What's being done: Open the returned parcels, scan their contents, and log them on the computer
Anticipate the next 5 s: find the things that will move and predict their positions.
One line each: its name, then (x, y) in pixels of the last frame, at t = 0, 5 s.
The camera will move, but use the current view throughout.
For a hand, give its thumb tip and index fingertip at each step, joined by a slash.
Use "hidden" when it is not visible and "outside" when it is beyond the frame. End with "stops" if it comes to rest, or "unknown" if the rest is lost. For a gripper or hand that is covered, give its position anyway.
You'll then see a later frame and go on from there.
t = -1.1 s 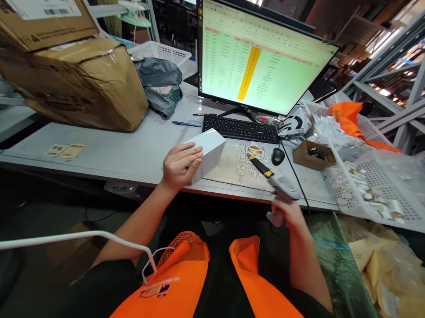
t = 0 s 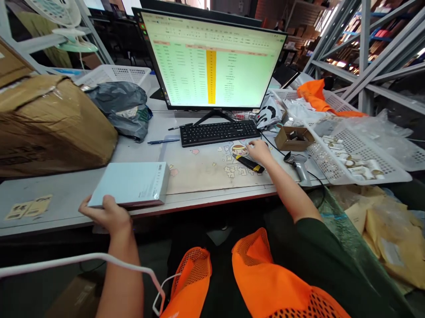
right hand: (250, 144)/(251, 144) outside

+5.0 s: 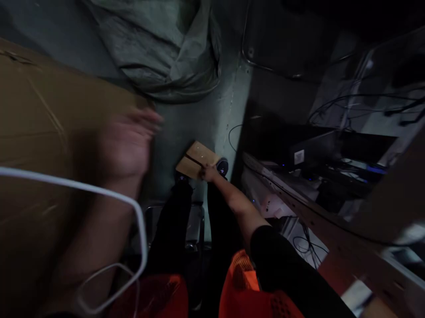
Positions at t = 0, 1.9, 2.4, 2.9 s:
small brown cardboard parcel: (200, 158) (193, 221) stops

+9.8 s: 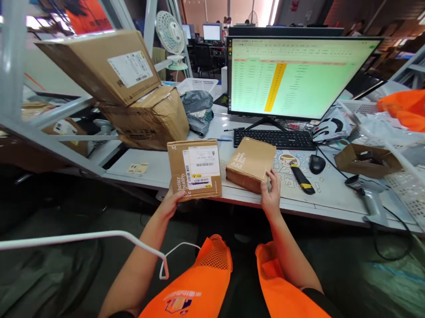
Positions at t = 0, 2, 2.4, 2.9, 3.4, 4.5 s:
gray barcode scanner: (369, 196) hidden (328, 211) (278, 210) (341, 202) (295, 212)
small brown cardboard parcel: (195, 169) (184, 153) stops
small brown cardboard parcel: (251, 163) (213, 164) (233, 163) stops
left hand: (186, 189)/(182, 175) (223, 144)/(212, 126) (258, 146)/(247, 133) stops

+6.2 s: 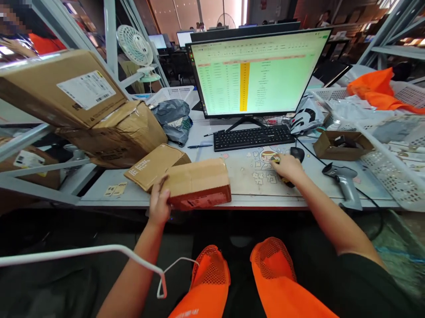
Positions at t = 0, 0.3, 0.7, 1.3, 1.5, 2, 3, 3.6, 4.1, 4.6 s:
black and yellow utility knife: (284, 175) (282, 169) (262, 200) (254, 192) (283, 172) (284, 197) (300, 167) (248, 195) (272, 184) (250, 192)
small brown cardboard parcel: hidden (218, 173) (218, 172) (217, 173) (216, 177) (198, 174) (213, 177) stops
right hand: (270, 160)/(276, 154) (284, 178)/(286, 167) (263, 208)/(257, 191) (260, 197)/(255, 184) (280, 179)/(279, 167) (283, 203)/(281, 189) (294, 171)/(295, 161) (252, 202)/(248, 189) (268, 189)/(267, 175) (252, 198)/(250, 185)

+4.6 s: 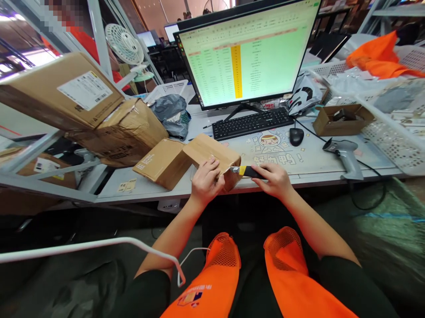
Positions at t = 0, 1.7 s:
small brown cardboard parcel: (213, 161) (247, 167)
left hand: (221, 175)/(223, 174) (252, 159)/(262, 140)
right hand: (254, 177)/(251, 167) (269, 150)/(271, 138)

